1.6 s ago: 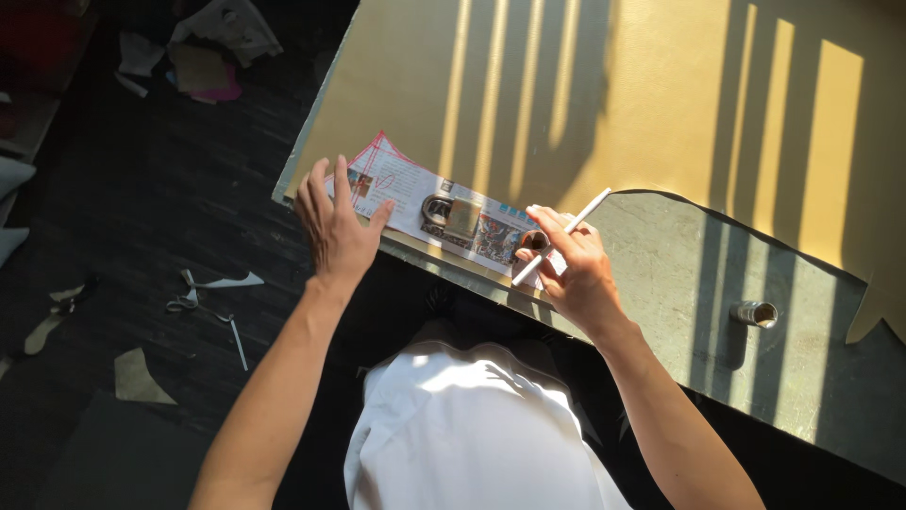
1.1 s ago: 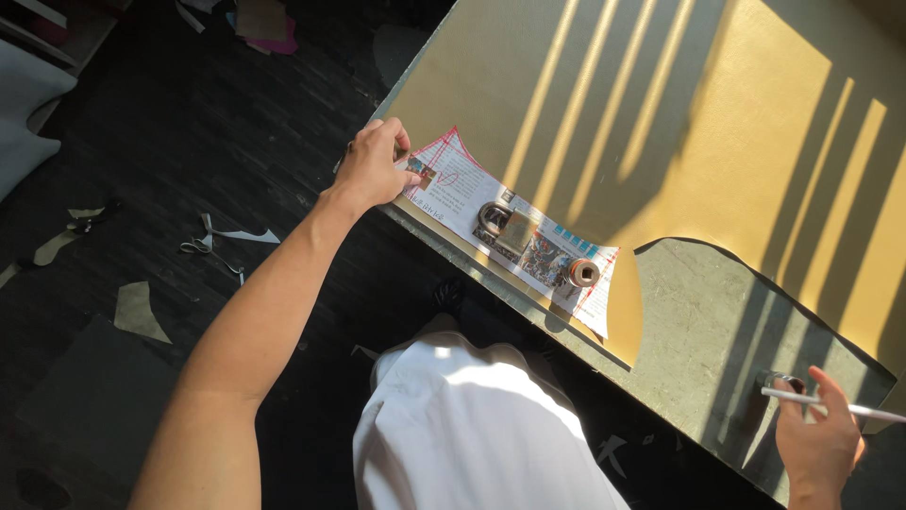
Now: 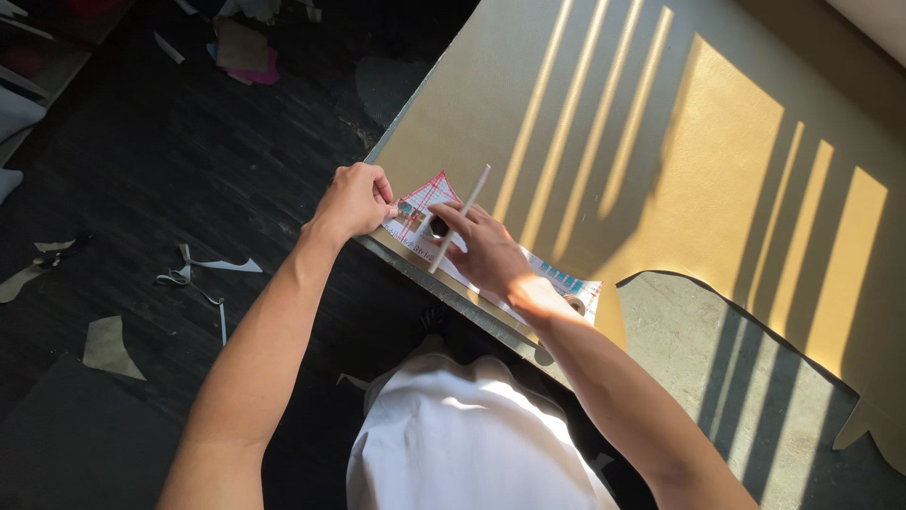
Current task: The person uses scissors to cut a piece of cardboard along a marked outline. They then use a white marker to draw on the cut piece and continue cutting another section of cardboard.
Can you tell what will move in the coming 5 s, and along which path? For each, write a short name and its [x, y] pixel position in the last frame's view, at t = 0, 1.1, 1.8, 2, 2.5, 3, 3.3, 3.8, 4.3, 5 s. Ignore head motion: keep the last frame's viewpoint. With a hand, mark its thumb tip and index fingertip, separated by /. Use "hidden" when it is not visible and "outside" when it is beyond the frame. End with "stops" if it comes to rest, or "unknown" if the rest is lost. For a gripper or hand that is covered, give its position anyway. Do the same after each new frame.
white marker pen: [460, 218] [519, 314] [451, 262] [508, 246] [551, 253] [760, 413] outside outside [884, 507] [854, 448]
brass padlock: hidden [499, 310] [512, 314] [510, 298] [505, 251] [553, 277] [553, 277] [553, 277] hidden hidden
newspaper pattern template: [460, 248] [449, 278] [483, 290] [517, 287] [472, 232] [538, 266] [538, 266] [538, 266] hidden hidden
left hand: [396, 212]/[386, 201] [391, 248]/[386, 234] [411, 236]/[402, 223] [416, 229]/[405, 215] [396, 189]/[390, 176] [523, 279]/[540, 265] [633, 393]/[657, 391] [635, 421]/[656, 411] [606, 423]/[609, 401] [593, 418]/[596, 396]
right hand: [445, 248]/[432, 208] [498, 335]/[501, 304] [430, 292]/[426, 255] [490, 269]/[482, 232] [517, 280]/[523, 231] [725, 401]/[744, 368] [739, 495]/[746, 472] [769, 496]/[783, 485] [838, 504]/[849, 493] [814, 468]/[816, 445]

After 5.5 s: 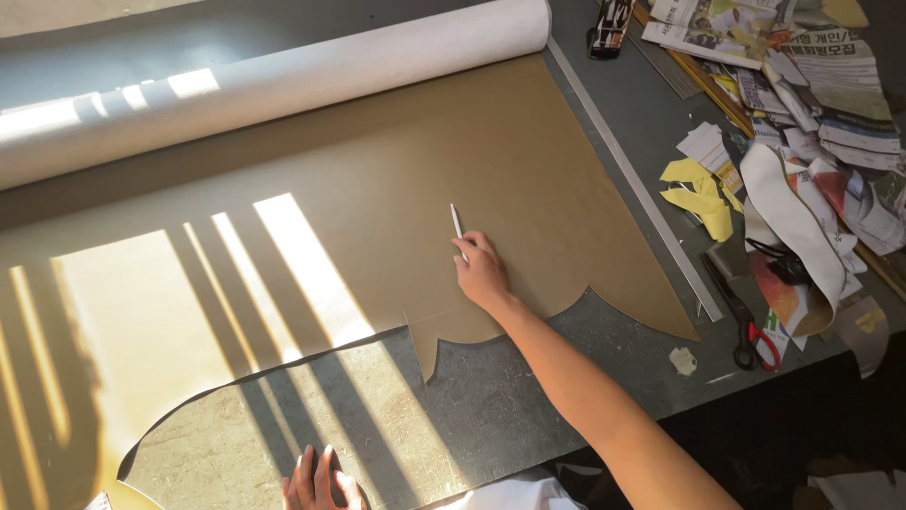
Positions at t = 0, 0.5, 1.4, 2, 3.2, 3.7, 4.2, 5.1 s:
red and black scissors: [745, 323] [737, 294] [739, 297] [662, 325] [641, 315] stops
left hand: [337, 473]/[327, 452] [341, 462]/[330, 445] [343, 461]/[332, 441] [340, 460]/[329, 440] [338, 458]/[327, 438] [338, 459]/[327, 437] [334, 452]/[327, 452] [343, 453]/[334, 465]
right hand: [458, 257]/[455, 240] [727, 327]/[736, 304] [745, 342]/[760, 299] [634, 361]/[642, 331] [622, 347]/[623, 330] stops

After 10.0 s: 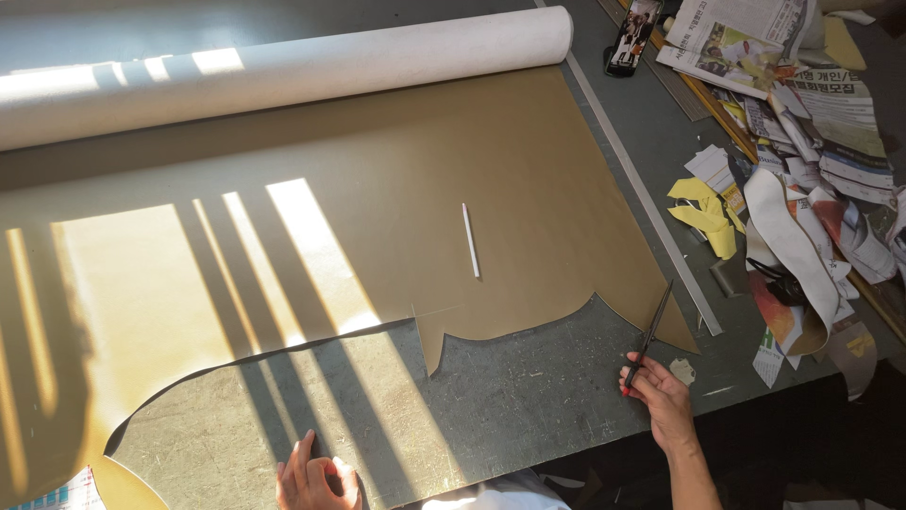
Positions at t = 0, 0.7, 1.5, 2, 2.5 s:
red and black scissors: [647, 340] [659, 356] [496, 436] outside [417, 463]
left hand: [338, 463]/[333, 474] [346, 465]/[339, 473] outside/[230, 507] outside [282, 509]/[282, 494]
right hand: [629, 371]/[629, 357] [639, 385]/[639, 371] [471, 491]/[480, 459] outside outside/[424, 493]

